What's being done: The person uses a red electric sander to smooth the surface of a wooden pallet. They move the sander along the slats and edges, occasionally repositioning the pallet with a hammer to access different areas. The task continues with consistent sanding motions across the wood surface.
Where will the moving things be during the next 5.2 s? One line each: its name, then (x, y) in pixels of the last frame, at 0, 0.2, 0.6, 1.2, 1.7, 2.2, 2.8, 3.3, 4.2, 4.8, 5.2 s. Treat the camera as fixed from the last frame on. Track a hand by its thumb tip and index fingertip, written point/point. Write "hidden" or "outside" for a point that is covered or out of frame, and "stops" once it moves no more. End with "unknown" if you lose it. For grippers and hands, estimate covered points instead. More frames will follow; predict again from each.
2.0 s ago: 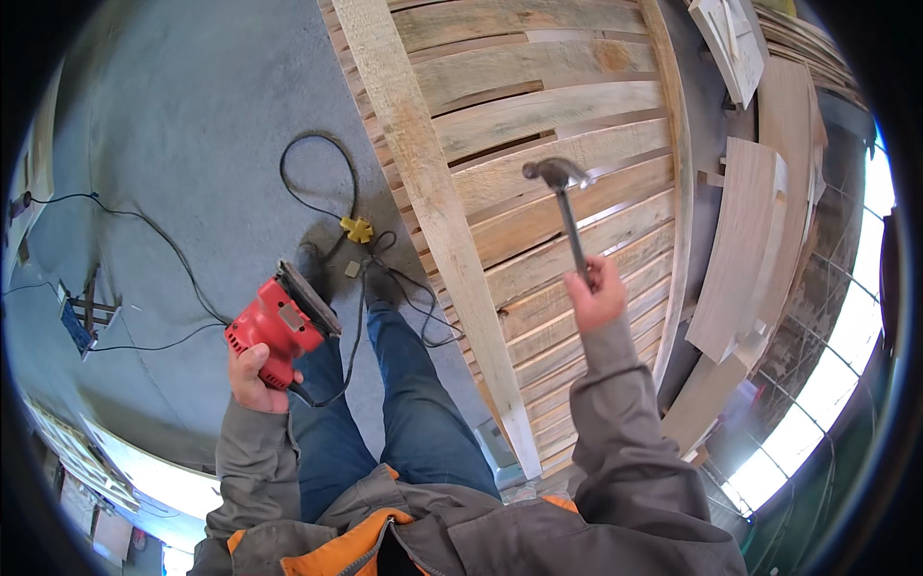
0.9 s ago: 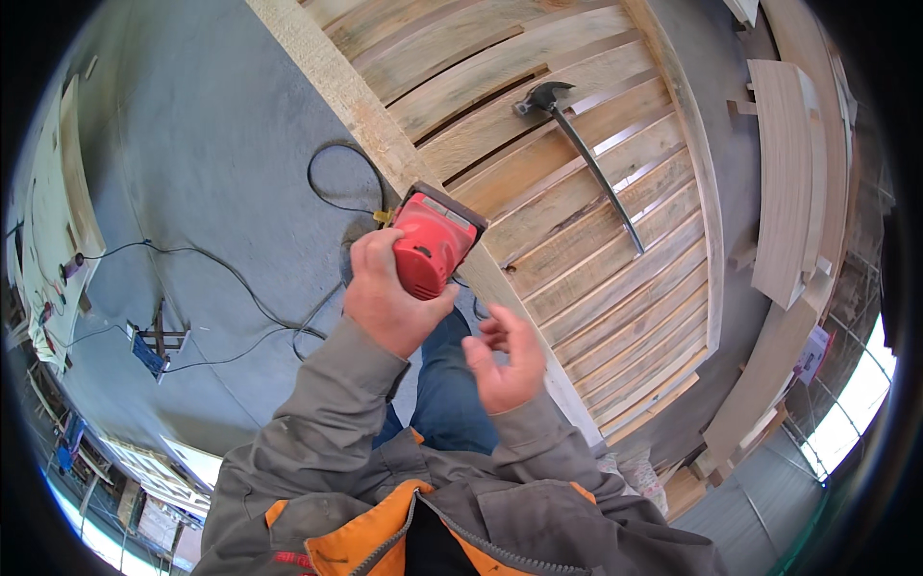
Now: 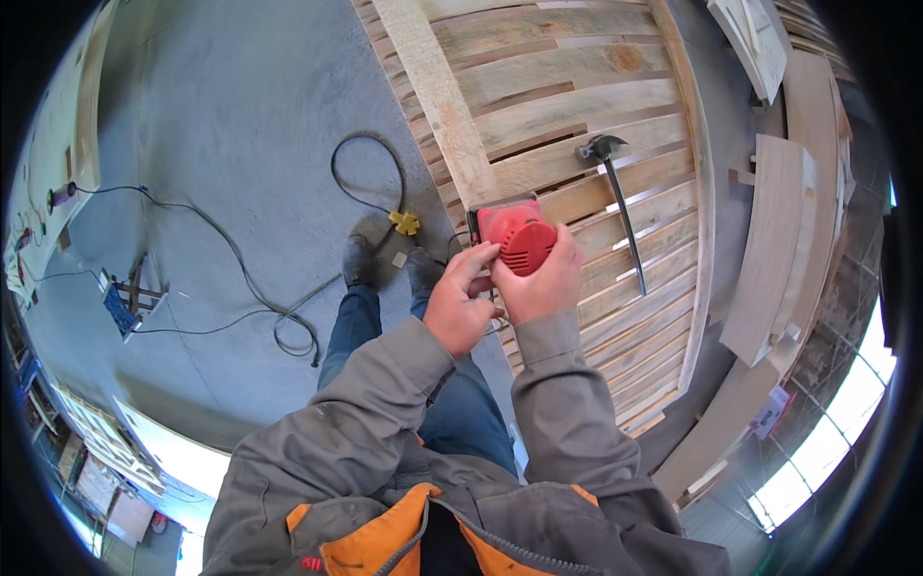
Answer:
red electric sander: (513, 235) (492, 195) (452, 100) (517, 280) (467, 136) (442, 64) (537, 294) (507, 240) (426, 52) (512, 261) (491, 197)
left hand: (487, 304)/(495, 249) (445, 302)/(453, 252) (349, 326)/(351, 295) (314, 353)/(315, 338) (315, 360)/(316, 350) (317, 348)/(316, 339) (292, 341)/(290, 329) (195, 376)/(194, 363) (109, 227)/(113, 218) (140, 123)/(151, 114) (164, 52)/(174, 50)
right hand: (498, 257)/(559, 215) (491, 214)/(535, 160) (450, 108)/(495, 54) (511, 300)/(557, 258) (461, 148)/(508, 95) (439, 67)/(481, 22) (528, 306)/(579, 289) (494, 245)/(548, 237) (393, 61)/(457, 54) (505, 259)/(549, 286) (481, 197)/(532, 234)

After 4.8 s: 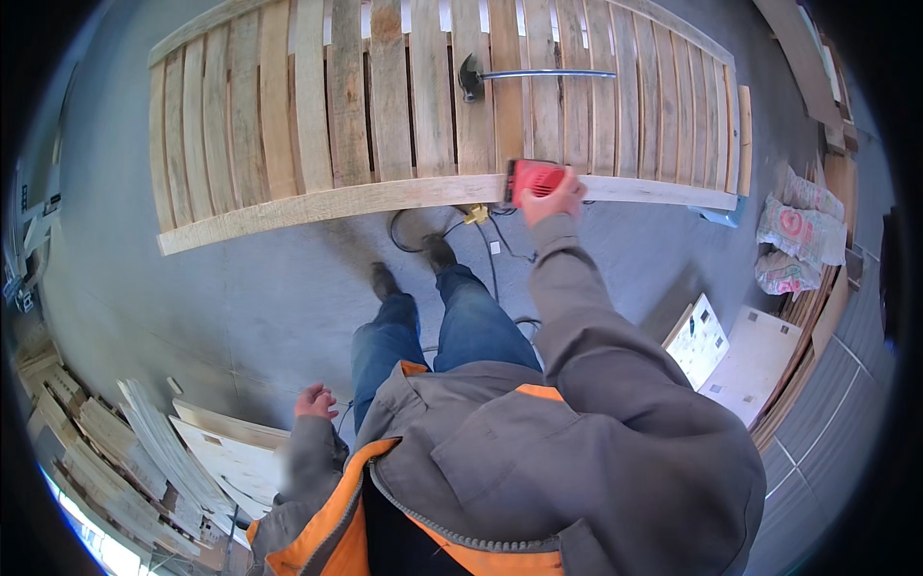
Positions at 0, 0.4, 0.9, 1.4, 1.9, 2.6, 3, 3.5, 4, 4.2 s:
red electric sander: (535, 183) (481, 185) (334, 198) (399, 189) (558, 192) (316, 215) (359, 196) (550, 189) (628, 202) (560, 200)
left hand: (325, 395)/(319, 385) (277, 368)/(276, 360) (214, 351)/(215, 343) (234, 342)/(234, 333) (259, 342)/(258, 333) (233, 349)/(233, 341) (237, 346)/(235, 337) (266, 338)/(263, 329) (282, 320)/(280, 312) (276, 306)/(274, 297)
right hand: (531, 187)/(566, 165) (478, 192)/(519, 168) (322, 219)/(350, 184) (388, 208)/(421, 174) (550, 192)/(593, 180) (303, 240)/(315, 202) (348, 223)/(367, 183) (547, 194)/(585, 181) (624, 206)/(657, 200) (549, 213)/(586, 200)

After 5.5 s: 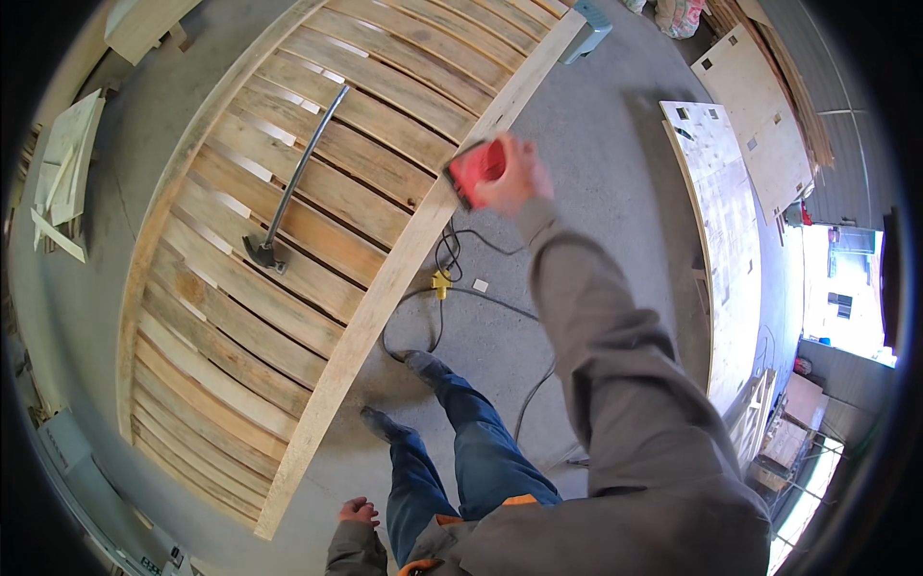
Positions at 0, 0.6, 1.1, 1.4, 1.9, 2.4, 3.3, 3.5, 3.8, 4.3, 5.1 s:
red electric sander: (476, 171) (352, 364) (446, 194) (498, 130) (362, 321) (339, 383) (440, 205) (375, 296) (314, 403) (306, 407) (424, 217)
left hand: (368, 505)/(362, 497) (355, 512)/(350, 505) (373, 501)/(368, 494) (373, 498)/(368, 490) (366, 502)/(361, 493) (359, 523)/(353, 515) (392, 511)/(386, 505) (386, 507)/(381, 500) (379, 522)/(375, 515) (384, 527)/(379, 520) (413, 513)/(410, 508)
right hand: (485, 180)/(499, 138) (354, 397)/(334, 358) (440, 192)/(465, 156) (488, 125)/(516, 97) (368, 347)/(357, 302) (346, 409)/(321, 375) (442, 207)/(455, 156) (385, 307)/(381, 258) (324, 421)/(300, 387) (318, 419)/(297, 393) (410, 213)/(413, 164)

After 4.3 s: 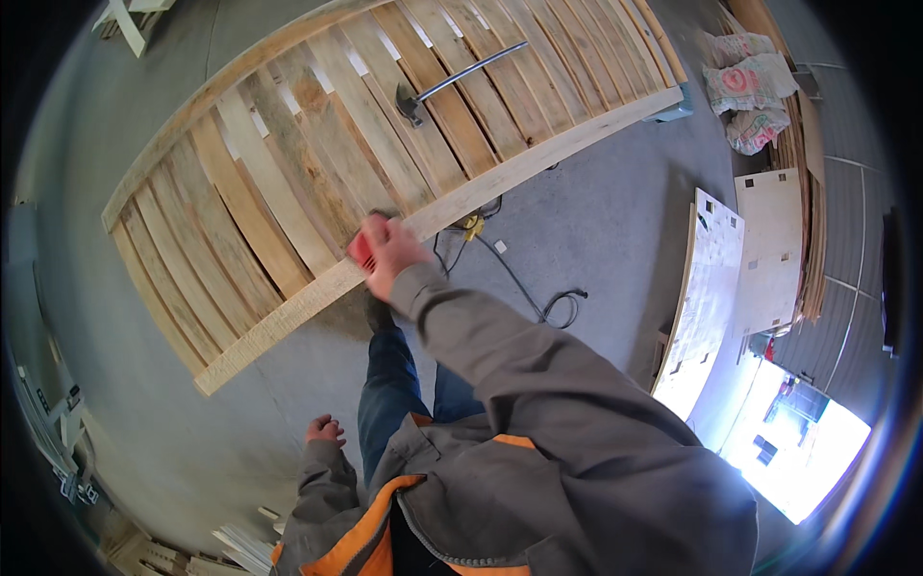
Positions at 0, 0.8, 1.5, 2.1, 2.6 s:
red electric sander: (369, 245) (536, 155) (361, 245) (319, 274) (415, 215)
left hand: (335, 422)/(329, 414) (371, 417)/(366, 411) (364, 426)/(360, 419) (350, 425)/(346, 419) (361, 412)/(356, 405)
right hand: (372, 262)/(371, 228) (531, 146)/(547, 118) (353, 245)/(369, 208) (315, 274)/(325, 235) (407, 215)/(424, 181)

